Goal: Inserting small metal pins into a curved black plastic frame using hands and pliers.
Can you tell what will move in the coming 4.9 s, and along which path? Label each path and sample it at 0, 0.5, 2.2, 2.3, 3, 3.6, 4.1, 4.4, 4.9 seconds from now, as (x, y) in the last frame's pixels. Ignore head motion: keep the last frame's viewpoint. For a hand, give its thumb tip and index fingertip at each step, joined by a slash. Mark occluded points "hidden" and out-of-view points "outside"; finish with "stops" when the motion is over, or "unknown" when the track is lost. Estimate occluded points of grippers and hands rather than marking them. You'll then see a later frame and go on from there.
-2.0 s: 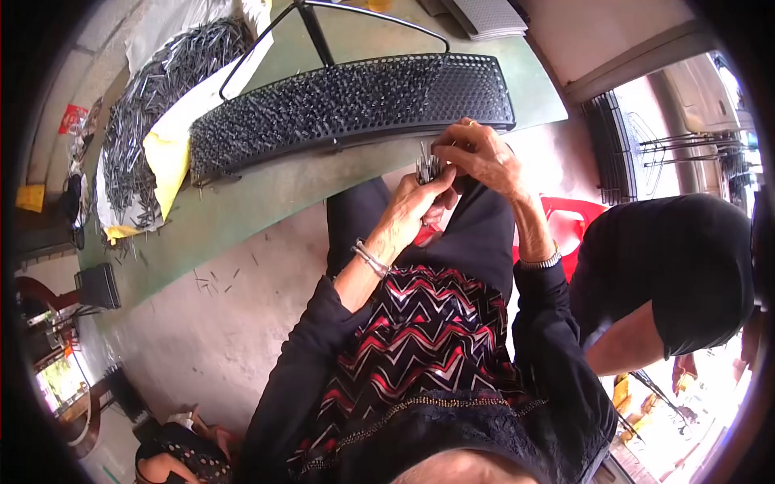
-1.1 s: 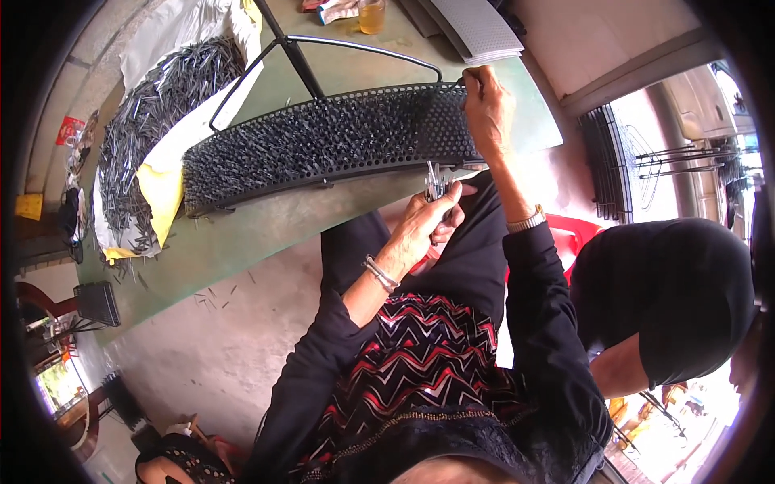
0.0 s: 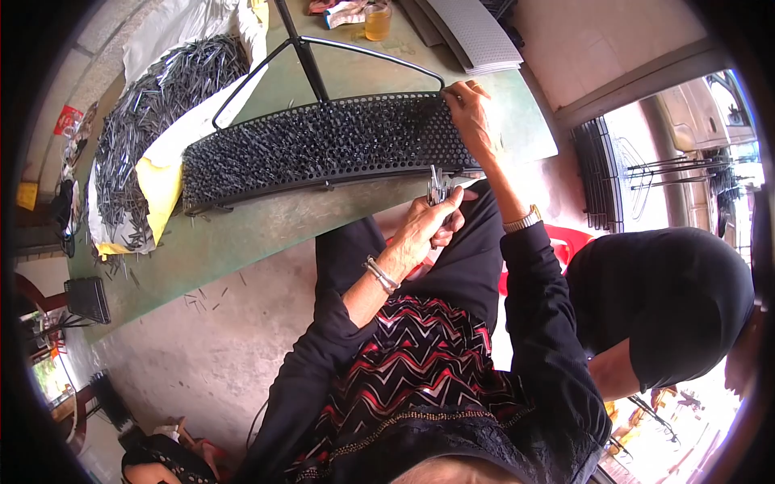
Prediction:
bunch of metal pins: (437, 189) (448, 188) (368, 186) (346, 189) (298, 185) (344, 186) (438, 190) (434, 182) (439, 181)
left hand: (461, 189)/(472, 198) (469, 191)/(476, 203) (389, 175)/(402, 185) (366, 173)/(382, 182) (309, 166)/(327, 170) (367, 173)/(381, 185) (466, 193)/(457, 215) (461, 178)/(469, 186) (464, 177)/(473, 190)
right hand: (444, 94)/(446, 91) (453, 172)/(455, 167) (492, 124)/(494, 122) (494, 124)/(496, 121) (497, 126)/(494, 118) (495, 134)/(500, 121) (455, 175)/(452, 174) (465, 154)/(459, 156) (467, 157)/(463, 159)

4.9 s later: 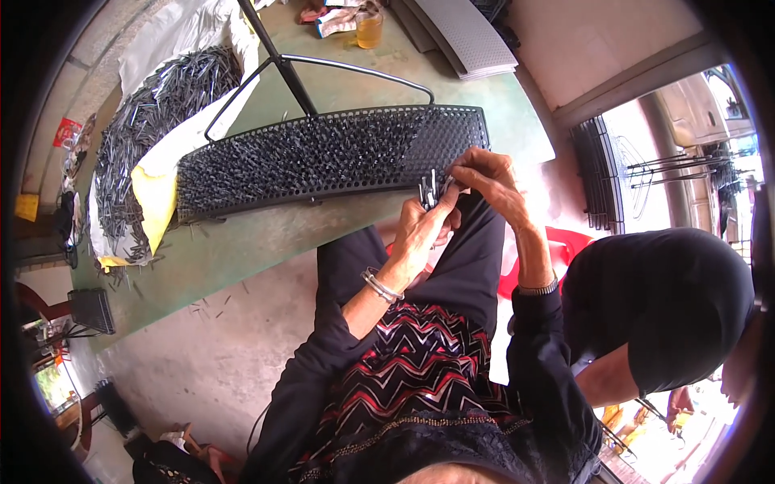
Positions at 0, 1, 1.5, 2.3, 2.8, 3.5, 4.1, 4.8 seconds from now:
bunch of metal pins: (430, 192) (442, 206) (431, 197) (432, 202) (434, 197) (436, 202) (431, 192) (431, 189)
small metal pin: (449, 180) (453, 107) hidden hidden hidden hidden hidden hidden
small metal pin: hidden hidden hidden (449, 182) (457, 173) (467, 110) hidden hidden
small metal pin: hidden hidden hidden hidden hidden hidden (460, 182) (479, 107)
right hand: (458, 167)/(455, 169) (460, 106)/(456, 105) (466, 162)/(466, 162) (460, 177)/(459, 175) (469, 171)/(462, 168) (474, 105)/(471, 101) (466, 173)/(465, 172) (486, 101)/(485, 99)

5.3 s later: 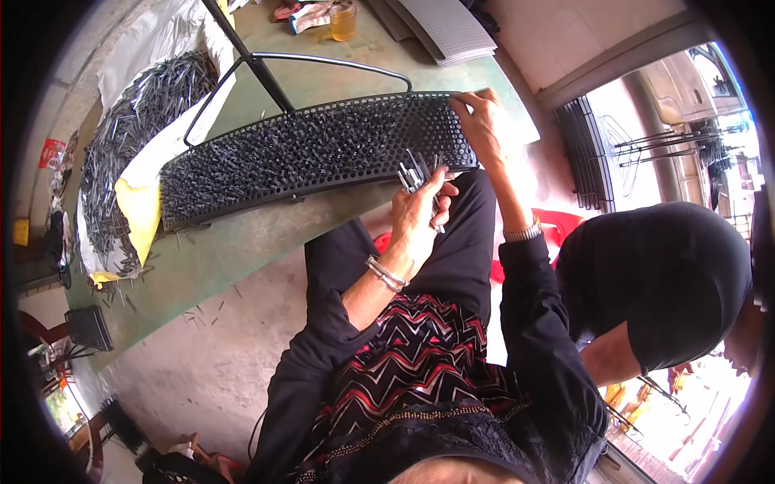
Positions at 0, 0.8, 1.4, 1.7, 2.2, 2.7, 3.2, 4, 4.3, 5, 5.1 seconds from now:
small metal pin: hidden hidden (442, 167) (471, 110) (462, 96) hidden hidden hidden hidden hidden hidden
small metal pin: hidden hidden hidden hidden hidden (440, 165) (468, 102) hidden hidden hidden hidden
small metal pin: hidden hidden hidden hidden hidden hidden hidden (434, 165) (447, 95) (406, 99) hidden
left hand: (438, 167)/(449, 177) (443, 172)/(452, 176) (442, 169)/(452, 175) (441, 172)/(450, 179) (437, 175)/(450, 175) (441, 175)/(454, 179) (439, 173)/(453, 177) (450, 182)/(462, 187) (439, 176)/(453, 180) (430, 172)/(443, 178) (428, 170)/(441, 176)
right hand: (450, 101)/(453, 97) (469, 94)/(471, 94) (449, 158)/(449, 157) (482, 103)/(483, 106) (468, 92)/(471, 94) (447, 147)/(451, 147) (483, 96)/(483, 95) (437, 153)/(433, 150) (450, 91)/(449, 89) (407, 100)/(411, 94) (409, 104)/(416, 95)

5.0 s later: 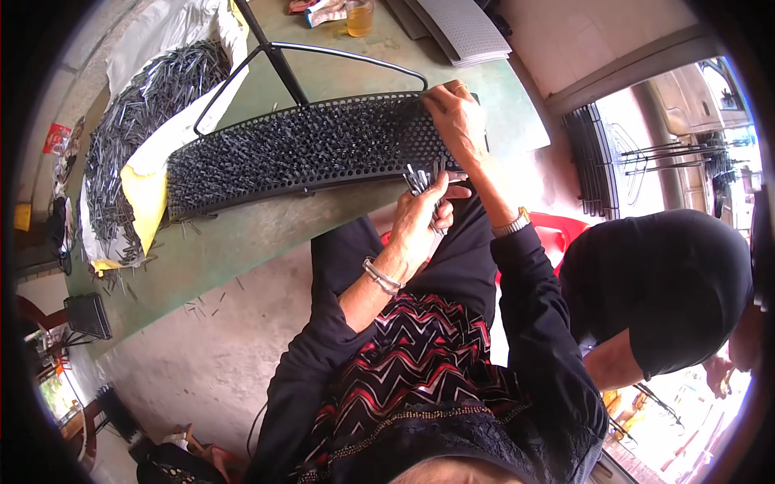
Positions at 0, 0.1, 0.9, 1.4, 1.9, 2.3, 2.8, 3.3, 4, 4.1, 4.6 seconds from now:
bunch of metal pins: (421, 183) (417, 183) (417, 188) (424, 189) (426, 186) (420, 185) (422, 183) (422, 181) (432, 190) stops
small metal pin: hidden hidden (453, 143) (452, 95) (446, 97) hidden hidden hidden hidden hidden hidden
small metal pin: hidden hidden hidden hidden hidden hidden hidden (443, 168) (461, 97) stops
right hand: (424, 99)/(428, 93) (426, 103)/(433, 95) (459, 134)/(455, 133) (458, 90)/(458, 89) (455, 91)/(454, 90) (444, 102)/(442, 95) (446, 165)/(446, 164) (453, 162)/(453, 162) (472, 90)/(473, 88) stops

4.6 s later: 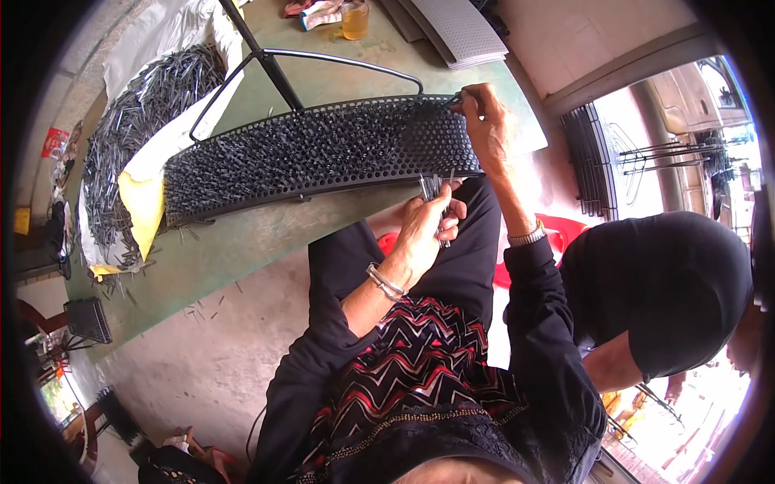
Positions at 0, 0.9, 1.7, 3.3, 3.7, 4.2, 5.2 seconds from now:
small metal pin: hidden hidden hidden (446, 179) (449, 183) (475, 106) hidden
left hand: (444, 184)/(459, 186) (441, 179)/(454, 186) (443, 176)/(457, 182) (437, 167)/(453, 187) (443, 173)/(457, 183) (450, 183)/(460, 184) (450, 179)/(457, 183)
right hand: (464, 97)/(463, 94) (457, 137)/(457, 126) (477, 98)/(477, 97) (454, 159)/(453, 162) (459, 160)/(458, 158) (484, 98)/(485, 98) (459, 169)/(458, 166)

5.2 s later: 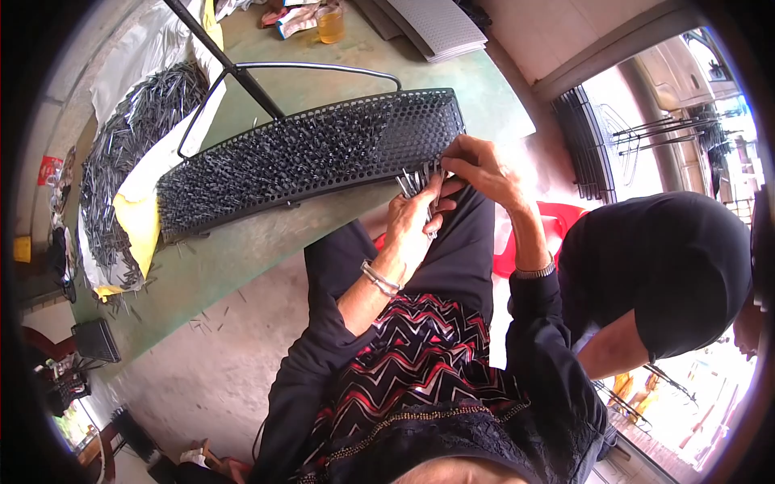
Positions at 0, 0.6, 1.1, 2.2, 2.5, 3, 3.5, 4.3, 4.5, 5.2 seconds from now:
small metal pin: hidden hidden hidden hidden (452, 163) (458, 102) hidden hidden hidden hidden
right hand: (445, 162)/(445, 159) (456, 97)/(458, 95) (445, 157)/(445, 153) (455, 116)/(460, 109) (453, 146)/(453, 143) (463, 103)/(465, 101) (453, 106)/(455, 100) (470, 98)/(471, 98) (464, 99)/(465, 99) (457, 152)/(454, 150)

